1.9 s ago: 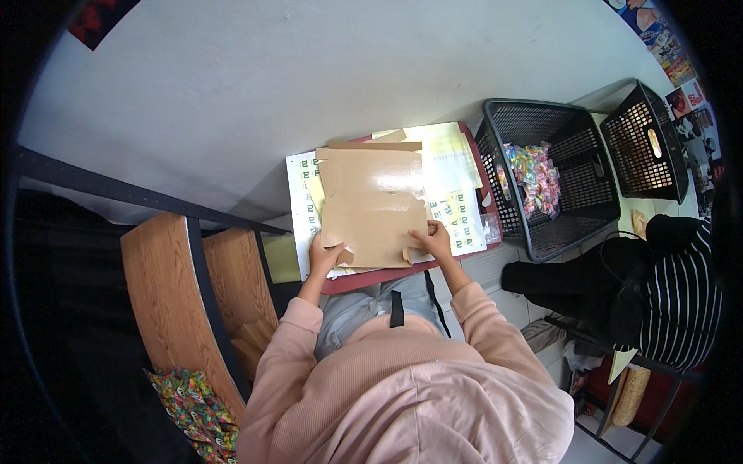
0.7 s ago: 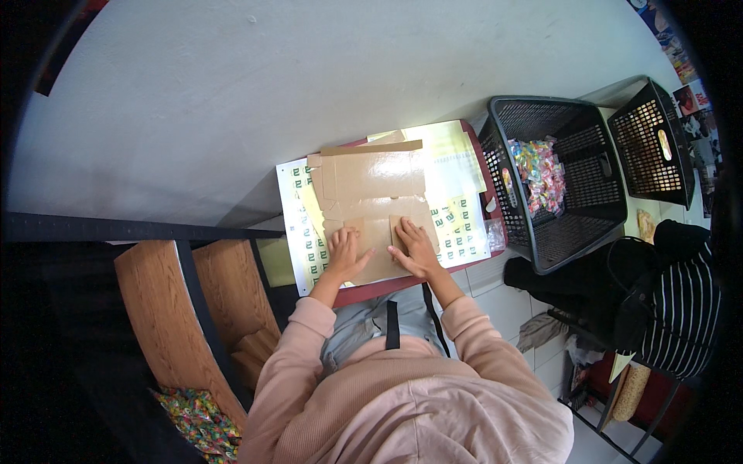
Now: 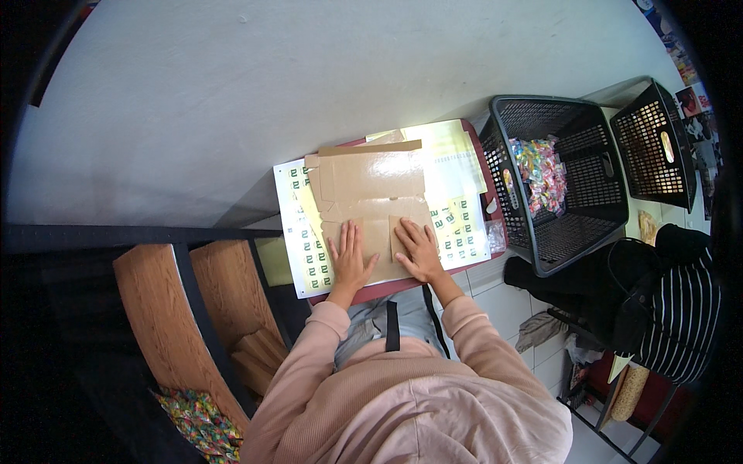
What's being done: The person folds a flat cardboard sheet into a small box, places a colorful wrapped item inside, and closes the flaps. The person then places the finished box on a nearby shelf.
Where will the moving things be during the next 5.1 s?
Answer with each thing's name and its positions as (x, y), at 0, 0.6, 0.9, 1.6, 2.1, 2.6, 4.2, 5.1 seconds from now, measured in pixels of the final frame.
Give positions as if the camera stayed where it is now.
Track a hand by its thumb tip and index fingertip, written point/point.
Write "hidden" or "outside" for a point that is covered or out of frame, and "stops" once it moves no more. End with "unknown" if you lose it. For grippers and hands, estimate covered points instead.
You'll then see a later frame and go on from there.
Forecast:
left hand: (377, 255)/(355, 226) (379, 255)/(356, 227) (379, 256)/(357, 226) (332, 229)/(320, 214) (337, 231)/(328, 214) (355, 241)/(341, 212) (381, 242)/(352, 205) (318, 218)/(327, 184)
right hand: (395, 257)/(400, 229) (379, 258)/(400, 225) (379, 258)/(400, 225) (413, 224)/(426, 210) (417, 225)/(428, 204) (395, 234)/(415, 200) (383, 238)/(404, 200) (422, 199)/(438, 162)

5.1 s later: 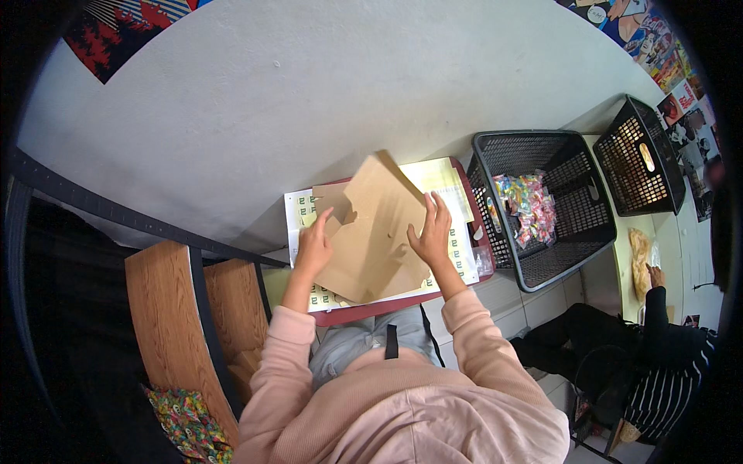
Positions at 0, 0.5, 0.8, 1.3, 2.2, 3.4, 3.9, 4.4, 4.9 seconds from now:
brown cardboard box blank: (376, 226) (371, 237) stops
left hand: (321, 237)/(331, 207) (335, 226)/(314, 201) (349, 299)/(326, 286) (346, 298)/(330, 282) (340, 289)/(333, 284) (354, 291)/(346, 264) (371, 301)/(345, 265) (372, 302)/(345, 264) (356, 319)/(341, 288)
right hand: (412, 224)/(425, 190) (422, 243)/(424, 238) (416, 272)/(423, 265) (413, 275)/(418, 263) (387, 296)/(406, 263) (387, 298)/(405, 251) (383, 298)/(403, 253) (382, 287)/(401, 250) (418, 295)/(434, 289)

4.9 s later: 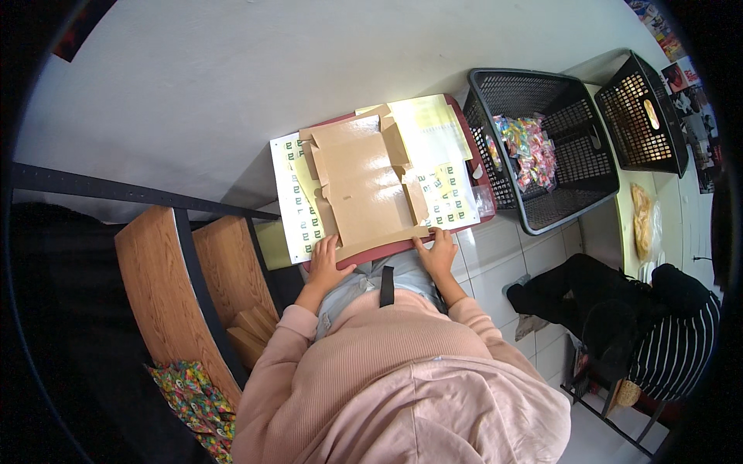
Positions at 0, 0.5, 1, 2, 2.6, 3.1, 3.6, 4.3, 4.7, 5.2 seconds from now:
brown cardboard box blank: (366, 184) (388, 170) (474, 151) (435, 134) (450, 127) (445, 125) (418, 121) (417, 107) (408, 114) (363, 129)
left hand: (353, 266)/(336, 234) (345, 216)/(311, 191) (438, 127)/(455, 99) (321, 84)/(342, 74) (323, 77)/(327, 58) (328, 84)/(336, 65) (298, 78)/(324, 81) (220, 129)/(315, 81) (292, 212)/(317, 153) (339, 244)/(328, 185)
right hand: (417, 238)/(433, 232) (455, 184)/(460, 178) (456, 134)/(460, 122) (597, 89)/(595, 72) (546, 77)/(502, 36) (512, 64)/(505, 53) (494, 47)/(486, 47) (515, 15)/(502, 18) (503, 30)/(488, 28) (536, 157)/(485, 111)

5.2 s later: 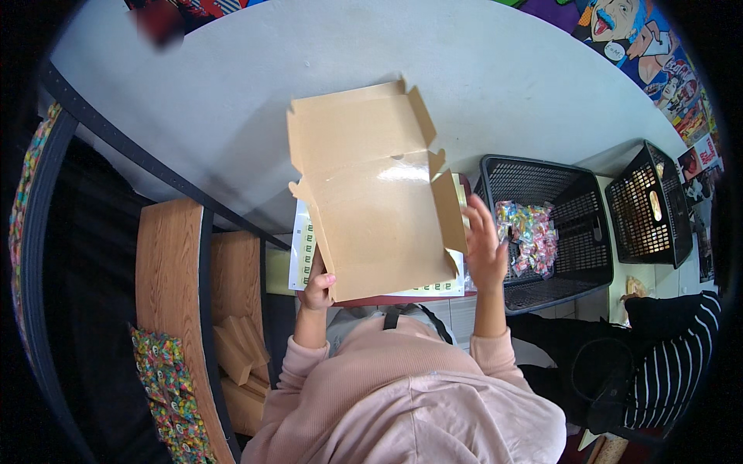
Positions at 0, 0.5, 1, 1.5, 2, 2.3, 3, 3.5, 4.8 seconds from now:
brown cardboard box blank: (371, 191) (384, 201) (356, 194) (327, 167) (338, 161) (332, 165) (335, 157) (335, 162) (389, 163)
left hand: (329, 277)/(333, 230) (378, 289)/(369, 284) (389, 228)/(388, 202) (383, 222)/(380, 187) (392, 204)/(384, 172) (389, 201)/(381, 170) (382, 196)/(372, 164) (384, 199)/(374, 171) (399, 220)/(391, 179)
right hand: (502, 239)/(472, 195) (453, 252)/(455, 232) (443, 276)/(432, 251) (438, 254)/(436, 238) (418, 195)/(435, 180) (414, 191)/(431, 176) (420, 185)/(423, 174) (414, 195)/(410, 179) (394, 247)/(403, 220)

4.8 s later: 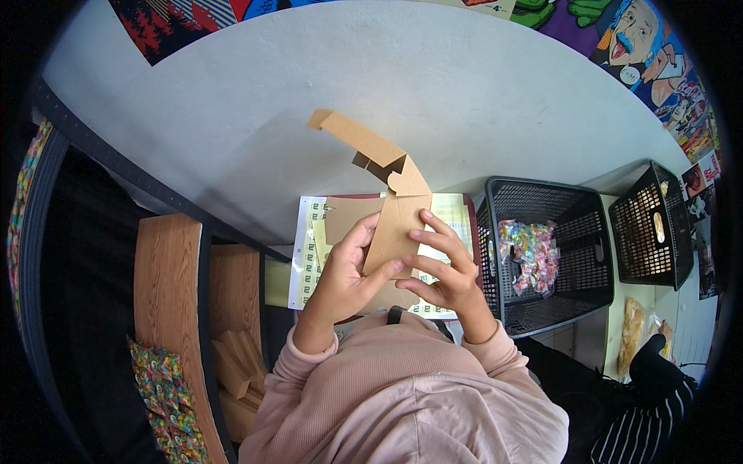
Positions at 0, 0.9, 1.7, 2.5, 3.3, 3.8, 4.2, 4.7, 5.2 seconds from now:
brown cardboard box blank: (392, 200) (377, 195) (383, 266) (381, 272) (377, 274) (381, 273) (382, 275) (384, 276) (384, 288)
left hand: (401, 261)/(394, 216) (369, 223)/(365, 240) (379, 264)/(394, 263) (377, 272)/(395, 271) (374, 273)/(386, 274) (376, 275)/(382, 281) (378, 280)/(378, 285) (385, 280)/(383, 282) (378, 289)/(378, 299)
right hand: (395, 286)/(405, 260) (398, 278)/(395, 253) (416, 272)/(402, 253) (415, 281)/(405, 274) (400, 292)/(397, 280) (408, 289)/(406, 278) (410, 288)/(408, 278) (407, 277)/(403, 250) (409, 299)/(406, 268)

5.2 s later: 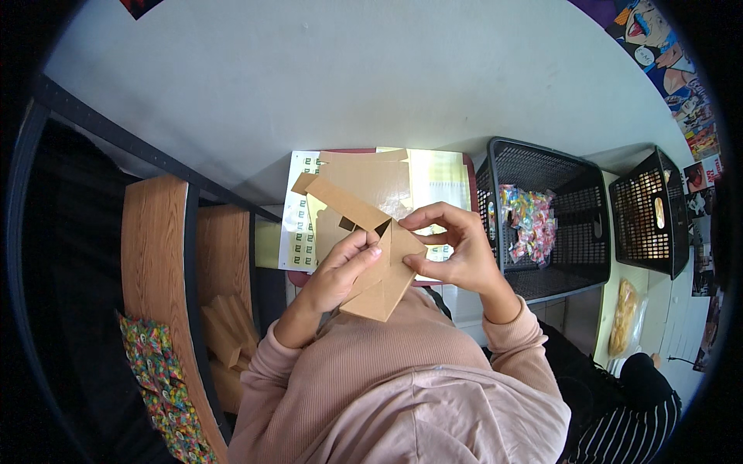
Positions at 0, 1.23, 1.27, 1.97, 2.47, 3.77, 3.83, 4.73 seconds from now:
brown cardboard box blank: (383, 244) (400, 233) (401, 233) (397, 182) (384, 156) (356, 172) (356, 173) (352, 167)
left hand: (377, 245)/(376, 256) (343, 230)/(353, 217) (343, 228)/(353, 213) (322, 182)/(346, 177) (370, 185)/(372, 156) (377, 196)/(362, 150) (378, 196)/(359, 150) (373, 196)/(339, 147)
right hand: (411, 256)/(409, 222) (427, 186)/(423, 157) (426, 183)/(424, 159) (449, 185)/(425, 164) (429, 183)/(411, 163) (396, 186)/(414, 172) (394, 184)/(412, 170) (388, 179)/(407, 162)

